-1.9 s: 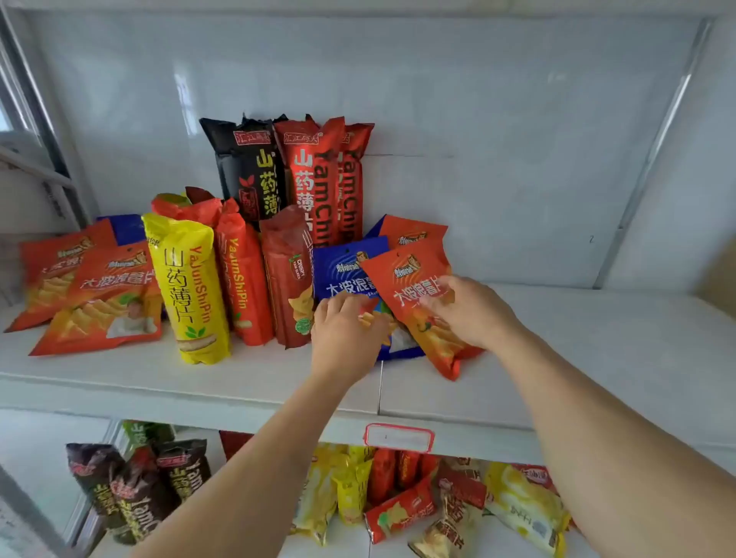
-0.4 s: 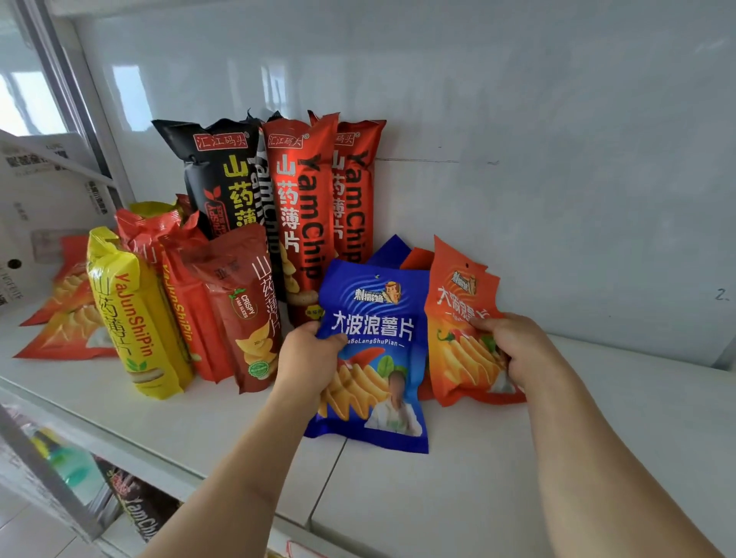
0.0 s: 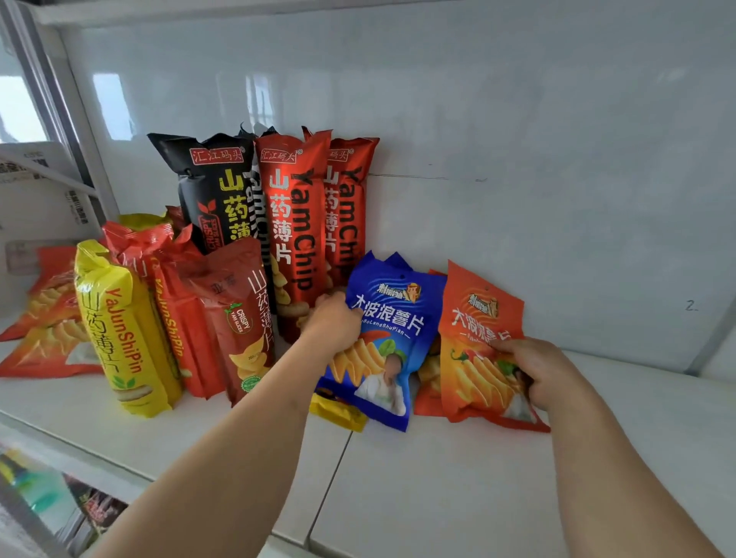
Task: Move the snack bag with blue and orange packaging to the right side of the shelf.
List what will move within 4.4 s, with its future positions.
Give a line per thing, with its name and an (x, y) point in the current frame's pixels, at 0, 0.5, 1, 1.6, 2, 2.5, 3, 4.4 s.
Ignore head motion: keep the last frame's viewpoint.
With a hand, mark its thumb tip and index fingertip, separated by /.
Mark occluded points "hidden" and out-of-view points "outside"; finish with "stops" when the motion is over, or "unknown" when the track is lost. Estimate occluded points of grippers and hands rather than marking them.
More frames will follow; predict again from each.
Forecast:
blue wavy chip bags: (383, 339) (386, 334) (505, 344) outside outside outside stops
orange wavy chip bags: (477, 351) (511, 353) (654, 385) outside outside outside outside outside
left hand: (359, 305)/(349, 305) (370, 313)/(348, 303) (481, 317)/(472, 314) outside outside/(721, 379) outside/(715, 409) (483, 492)/(481, 499) outside
right hand: (483, 344)/(485, 347) (523, 340)/(526, 341) (690, 373)/(689, 373) outside outside outside (596, 502)/(582, 487) (64, 311)/(113, 290)

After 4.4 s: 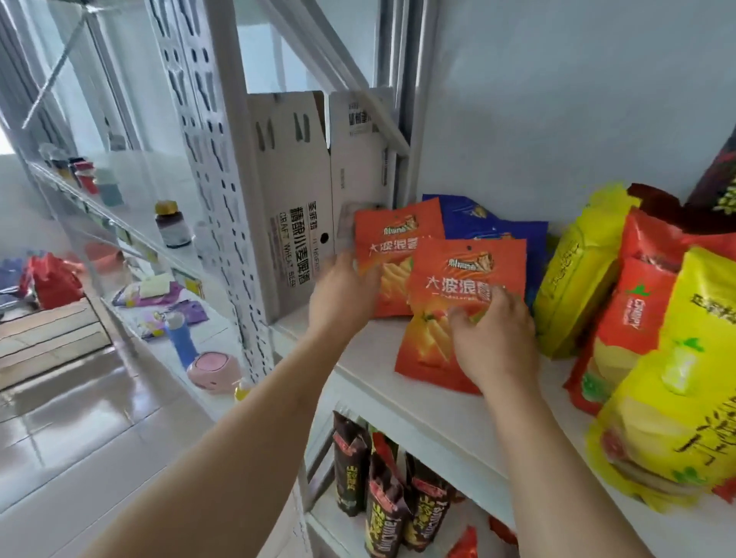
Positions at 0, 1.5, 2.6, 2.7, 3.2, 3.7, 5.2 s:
orange wavy chip bags: (443, 293) (392, 262) (382, 266) (381, 264) (380, 289) (355, 417) hidden
blue wavy chip bags: (495, 228) (473, 262) (453, 280) (457, 272) (467, 250) (464, 411) hidden
left hand: (379, 262)/(360, 256) (372, 245)/(376, 242) (366, 246)/(370, 240) (365, 246)/(370, 241) (353, 262)/(361, 257) (299, 369)/(321, 371) unknown
right hand: (454, 305)/(492, 283) (480, 248)/(529, 241) (469, 243)/(475, 253) (477, 236)/(479, 247) (500, 225)/(507, 238) (529, 397)/(533, 411) unknown

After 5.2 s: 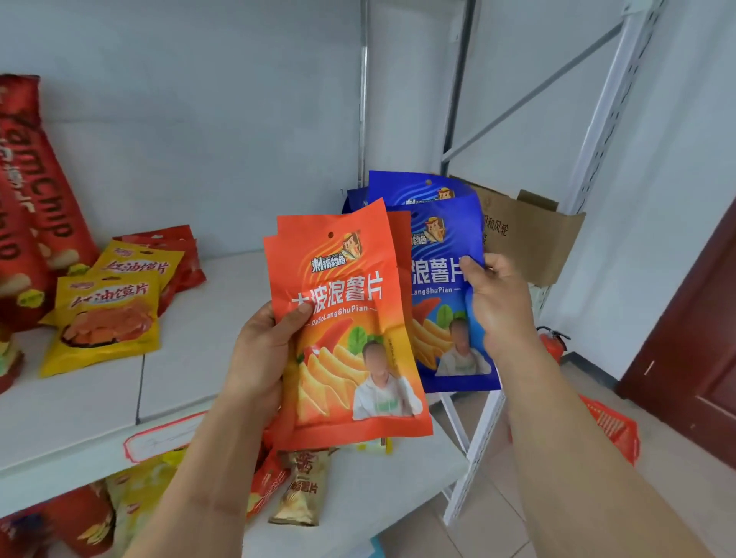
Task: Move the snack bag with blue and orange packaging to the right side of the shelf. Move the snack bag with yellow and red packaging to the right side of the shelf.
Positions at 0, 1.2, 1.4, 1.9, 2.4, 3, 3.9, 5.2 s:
orange wavy chip bags: (345, 328) (396, 234) (398, 235) (409, 255) (403, 250) stops
blue wavy chip bags: (443, 282) (446, 203) (447, 206) (449, 181) (358, 169) stops
small yellow snack packets: (113, 308) (113, 308) (113, 308) (113, 308) (113, 308) (113, 308) (139, 295) (200, 267)
small red snack packets: (173, 255) (173, 255) (173, 255) (173, 255) (173, 255) (173, 255) (172, 241) (270, 246)
left hand: (312, 307)/(317, 303) (388, 225)/(384, 232) (385, 224)/(385, 229) (381, 222)/(354, 223) (324, 260)/(318, 263) (162, 293)/(133, 284) (137, 293)/(84, 292) (177, 255)/(182, 262)
right hand: (463, 254)/(467, 261) (448, 187)/(441, 199) (447, 189)/(439, 201) (448, 192)/(452, 187) (366, 259)/(363, 258) (230, 270)/(231, 264) (182, 238)/(188, 247) (286, 214)/(282, 228)

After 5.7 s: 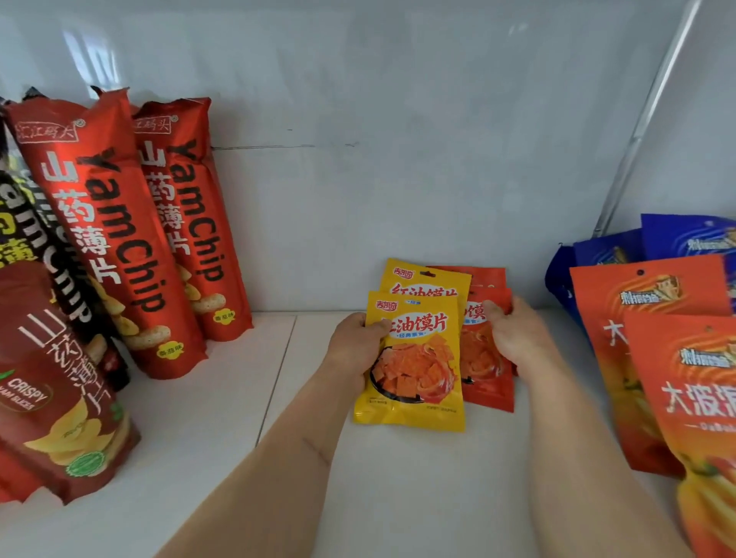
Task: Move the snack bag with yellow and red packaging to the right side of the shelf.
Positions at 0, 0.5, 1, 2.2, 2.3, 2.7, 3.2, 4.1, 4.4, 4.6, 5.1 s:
small yellow snack packets: (414, 351) (475, 366) (468, 320) stops
small red snack packets: (485, 339) (469, 274) (458, 274) stops
left hand: (390, 321)/(395, 323) (435, 321)/(418, 320) (268, 499)/(263, 502) outside outside outside outside outside outside outside outside
right hand: (488, 295)/(485, 303) (507, 293)/(498, 295) (352, 449)/(353, 436) outside outside outside outside outside/(8, 314) outside outside outside

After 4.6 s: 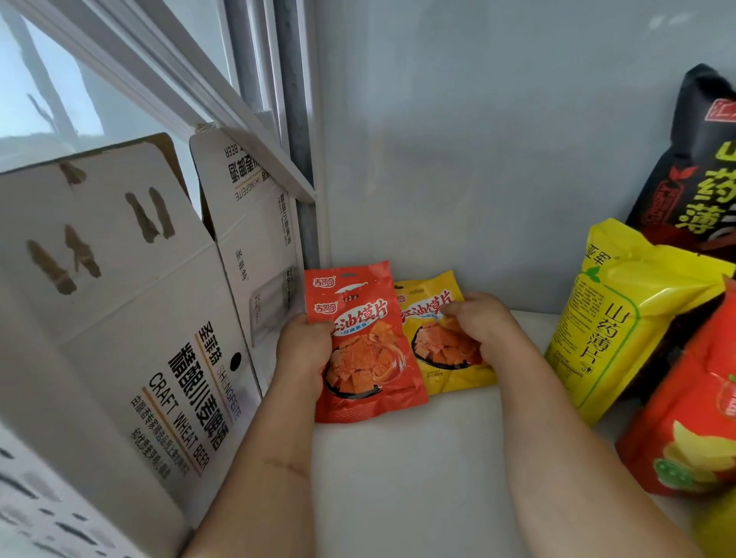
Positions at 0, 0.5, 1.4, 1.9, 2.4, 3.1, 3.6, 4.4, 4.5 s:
small red snack packets: (360, 343) (357, 338) (361, 418) outside hidden hidden outside outside outside
small yellow snack packets: (440, 334) (433, 329) (484, 394) outside hidden hidden outside outside outside
left hand: (332, 322)/(339, 311) (331, 321)/(334, 311) (307, 373)/(312, 364) outside unknown
right hand: (439, 308)/(437, 306) (423, 309)/(425, 305) (494, 362)/(498, 367) (649, 553)/outside outside unknown

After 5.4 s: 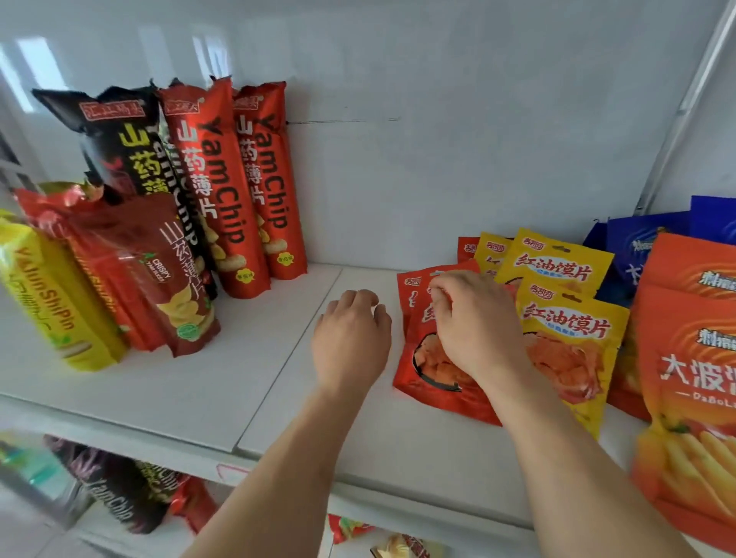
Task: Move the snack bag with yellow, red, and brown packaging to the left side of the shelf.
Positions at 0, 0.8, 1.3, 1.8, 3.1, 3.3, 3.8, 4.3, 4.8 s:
yellow yam chip bag: (52, 297) (52, 297) (66, 281) (28, 294) outside outside outside outside outside
brown yam chip bag: (164, 274) (164, 274) (181, 272) (105, 293) outside outside outside stops
left hand: (376, 303)/(372, 302) (49, 322)/(18, 293) (84, 332)/(56, 295) (15, 340)/(46, 304) outside outside outside outside/(1, 290) (55, 273)/(70, 255)
right hand: (437, 290)/(434, 285) (103, 305)/(165, 259) (143, 327)/(197, 283) (52, 308)/(134, 306) outside outside outside outside/(0, 273) (28, 281)/(112, 257)

